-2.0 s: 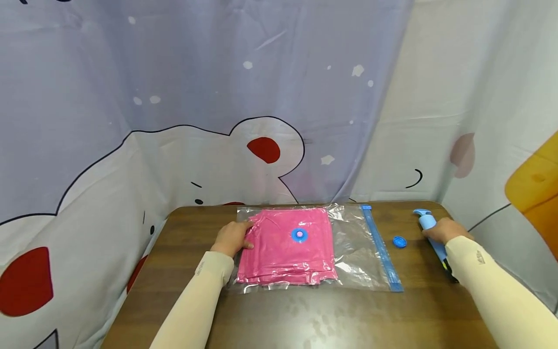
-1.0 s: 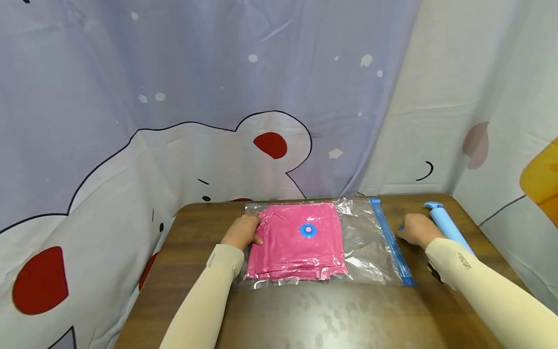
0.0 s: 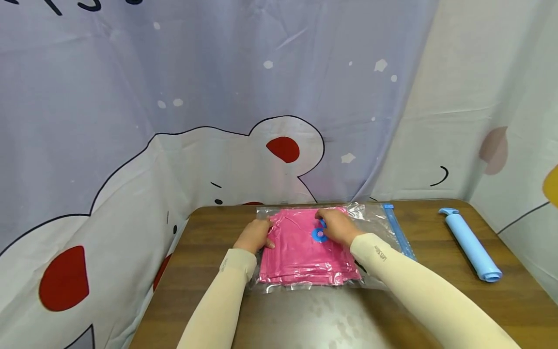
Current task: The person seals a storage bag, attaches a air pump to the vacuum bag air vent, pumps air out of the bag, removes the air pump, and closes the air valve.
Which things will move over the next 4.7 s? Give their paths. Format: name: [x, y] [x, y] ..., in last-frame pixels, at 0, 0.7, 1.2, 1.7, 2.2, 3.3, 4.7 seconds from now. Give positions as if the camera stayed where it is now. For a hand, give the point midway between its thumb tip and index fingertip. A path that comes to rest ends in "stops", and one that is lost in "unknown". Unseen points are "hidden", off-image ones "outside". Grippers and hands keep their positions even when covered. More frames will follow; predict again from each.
right hand: [316, 223] [309, 234] [313, 234] [313, 233] [311, 231] [314, 235] [311, 232]

